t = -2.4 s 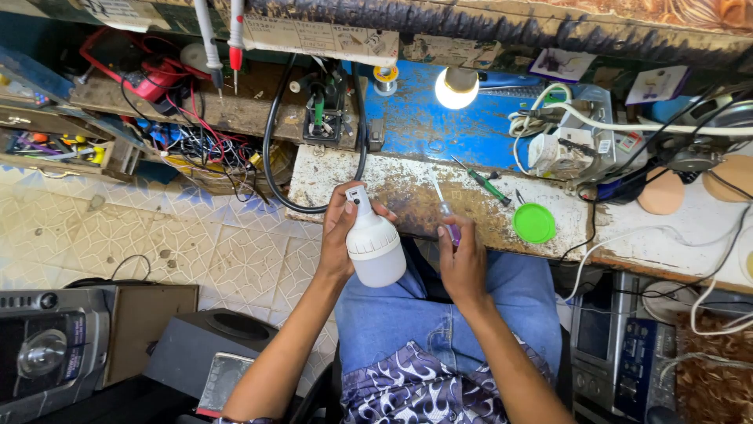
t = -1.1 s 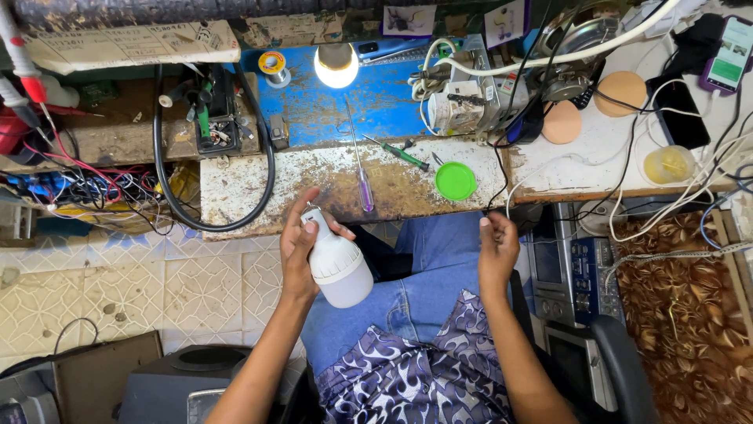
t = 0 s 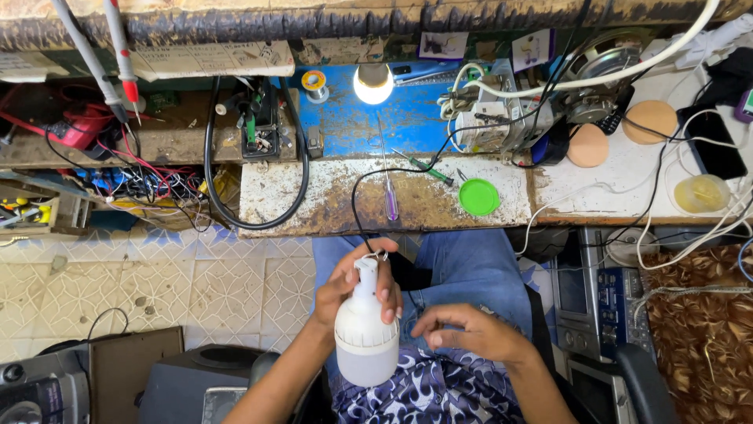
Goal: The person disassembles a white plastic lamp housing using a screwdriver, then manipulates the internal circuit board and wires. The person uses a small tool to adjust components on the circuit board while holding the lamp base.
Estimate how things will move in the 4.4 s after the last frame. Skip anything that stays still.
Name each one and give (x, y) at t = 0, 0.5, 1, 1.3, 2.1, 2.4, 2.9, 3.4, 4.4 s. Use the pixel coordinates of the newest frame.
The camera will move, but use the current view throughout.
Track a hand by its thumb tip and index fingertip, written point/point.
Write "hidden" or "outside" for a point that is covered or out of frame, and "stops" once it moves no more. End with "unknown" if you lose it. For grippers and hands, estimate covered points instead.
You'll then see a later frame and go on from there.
white plastic lamp: (366, 331) (379, 355) (398, 312) (401, 308) (403, 301) (406, 301) (407, 297) (403, 296) (403, 279)
thin black charging cable: (356, 198) (369, 226) (381, 214) (380, 196) (369, 184) (372, 184) (373, 183) (372, 183) (374, 190)
left hand: (357, 276)/(395, 247) (384, 310)/(432, 288) (399, 261)/(413, 222) (390, 259)/(405, 222) (393, 263)/(388, 216) (397, 267)/(390, 219) (401, 271)/(391, 223) (396, 265)/(387, 219) (412, 275)/(411, 220)
right hand: (428, 338)/(414, 336) (571, 256)/(540, 249) (712, 302)/(691, 233) (506, 281)/(504, 245) (418, 268)/(425, 293) (419, 267)/(429, 298) (421, 264)/(428, 302) (422, 271)/(421, 280) (420, 279)/(437, 300)

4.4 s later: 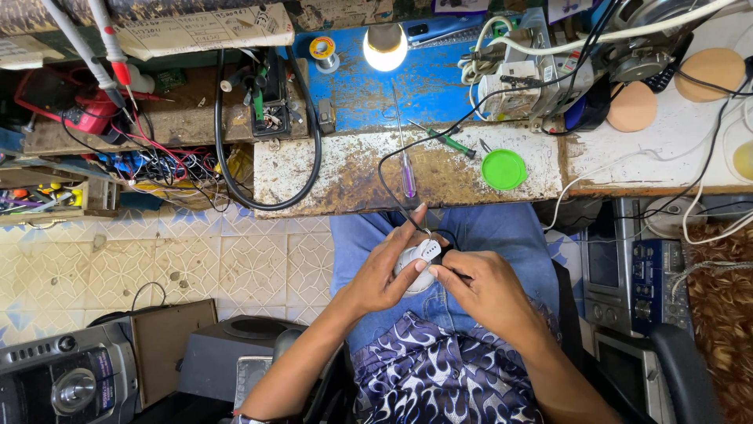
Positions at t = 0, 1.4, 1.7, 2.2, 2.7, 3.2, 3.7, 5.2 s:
white plastic lamp: (416, 266) (418, 290) (417, 294) (418, 296) (415, 292) (414, 288) (418, 286) (402, 280)
thin black charging cable: (382, 174) (392, 170) (394, 171) (397, 170) (396, 170) (398, 169) (394, 167) (445, 233)
left hand: (427, 261)/(426, 203) (417, 248)/(415, 199) (417, 249)/(416, 203) (418, 249)/(418, 205) (416, 244)/(418, 197) (407, 240)/(410, 200) (408, 242)/(407, 199) (403, 238)/(408, 199)
right hand: (435, 265)/(453, 287) (434, 248)/(448, 275) (432, 249)/(445, 271) (434, 249)/(445, 270) (439, 248)/(453, 276) (443, 238)/(437, 273) (444, 230)/(439, 270) (504, 229)/(502, 254)

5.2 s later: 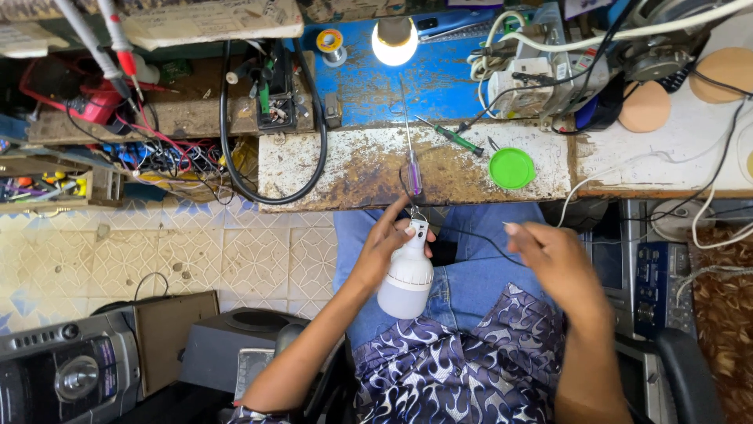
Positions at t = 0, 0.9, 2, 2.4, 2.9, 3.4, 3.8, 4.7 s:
white plastic lamp: (407, 277) (401, 309) (358, 233) (365, 217) (372, 220) (378, 222) stops
purple-handled screwdriver: (412, 154) (412, 154) (412, 154) (412, 154) (459, 161) (502, 193) (501, 186) (494, 192)
thin black charging cable: (453, 231) (480, 201) (585, 163) stops
left hand: (410, 235)/(415, 195) (432, 284)/(436, 271) (321, 197)/(330, 178) (332, 186)/(354, 175) (352, 187)/(371, 176) (379, 193)/(387, 178) (382, 187)/(390, 176) (375, 186)/(387, 178)
right hand: (513, 228)/(510, 252) (452, 272)/(457, 286) (358, 253)/(369, 209) (395, 213)/(387, 192) (464, 163)/(467, 147) (537, 175)/(541, 182) (539, 165)/(540, 172) (530, 169)/(530, 175)

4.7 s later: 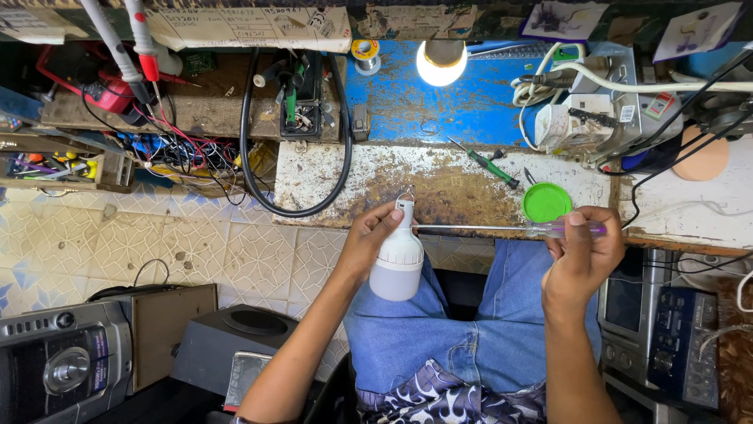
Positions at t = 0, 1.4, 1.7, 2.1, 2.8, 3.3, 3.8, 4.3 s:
right hand: (576, 216)/(574, 221) (540, 240)/(557, 219) (545, 245)/(540, 233) (561, 226)/(543, 233) (554, 239)/(543, 229) (551, 239)/(545, 219) (566, 234)/(549, 201) (558, 229)/(548, 209)

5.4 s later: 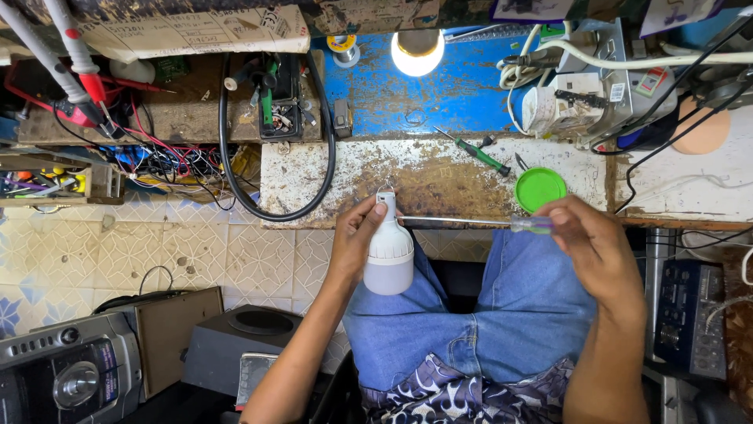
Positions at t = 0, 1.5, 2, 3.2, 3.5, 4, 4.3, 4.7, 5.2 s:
purple-handled screwdriver: (508, 223) (512, 223) (515, 220) (522, 219) (520, 213) (513, 196) (495, 193) (487, 201) (530, 208)
left hand: (384, 206)/(398, 206) (386, 208)/(399, 196) (386, 207)/(399, 198) (391, 210)/(402, 199) (389, 209)/(400, 195) (375, 204)/(392, 194) (376, 200)/(389, 176) (369, 198)/(386, 175) (374, 218)/(391, 188)
right hand: (558, 210)/(536, 225) (551, 225)/(537, 216) (555, 231)/(544, 221) (572, 206)/(562, 196) (568, 212)/(564, 211) (555, 202)/(550, 200) (535, 206)/(527, 203) (525, 213)/(516, 215) (591, 219)/(598, 208)

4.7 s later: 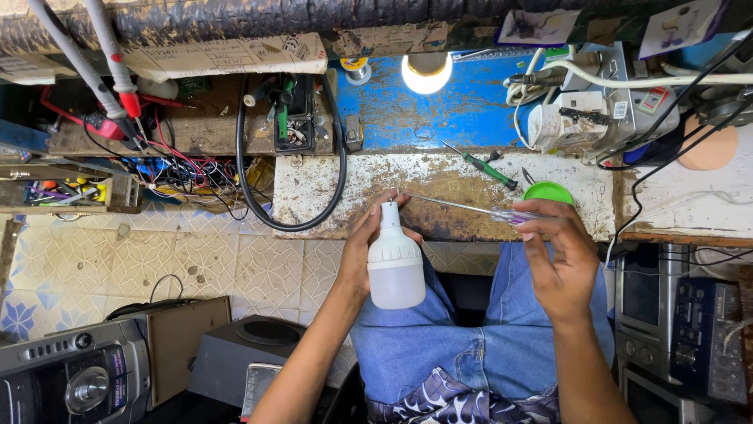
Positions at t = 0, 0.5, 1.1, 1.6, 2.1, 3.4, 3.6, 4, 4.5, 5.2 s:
white plastic lamp: (395, 261) (404, 267) (462, 316) (415, 263) (404, 266) (402, 262) (402, 263) (403, 263) (407, 268) (402, 269)
purple-handled screwdriver: (492, 213) (534, 221) (538, 213) (543, 250) (533, 242) (511, 247) (511, 247) (508, 250) (514, 274) (503, 265)
left hand: (378, 209)/(394, 188) (382, 228)/(399, 200) (481, 345)/(482, 313) (387, 243)/(402, 229) (390, 231)/(398, 224) (388, 223)/(401, 218) (389, 223)/(402, 220) (389, 223)/(402, 219) (408, 236)/(409, 234) (394, 231)/(399, 233)
right hand: (528, 226)/(520, 228) (593, 232)/(600, 222) (602, 223)/(607, 213) (615, 255)/(621, 248) (603, 251)/(609, 245) (567, 252)/(571, 244) (567, 252)/(569, 244) (564, 256)/(565, 248) (551, 284)/(546, 273) (545, 288)/(532, 256)

